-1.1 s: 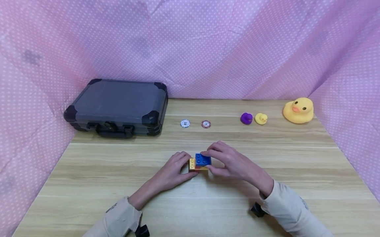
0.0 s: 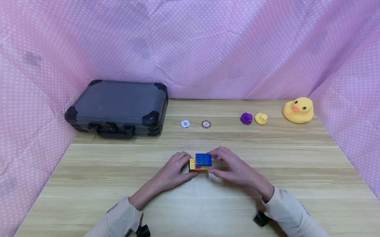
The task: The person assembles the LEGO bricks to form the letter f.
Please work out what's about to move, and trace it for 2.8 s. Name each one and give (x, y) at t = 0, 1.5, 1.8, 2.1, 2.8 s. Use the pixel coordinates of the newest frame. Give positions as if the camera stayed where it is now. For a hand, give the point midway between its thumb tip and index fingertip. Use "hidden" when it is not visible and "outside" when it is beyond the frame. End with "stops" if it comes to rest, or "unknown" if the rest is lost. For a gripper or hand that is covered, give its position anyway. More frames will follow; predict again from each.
blue, yellow and red LEGO brick assembly: (201, 163) (201, 159) (200, 155) (201, 152) (201, 151)
left hand: (195, 170) (191, 162) (192, 158) (192, 153) (193, 152)
right hand: (207, 166) (208, 164) (207, 160) (207, 155) (207, 154)

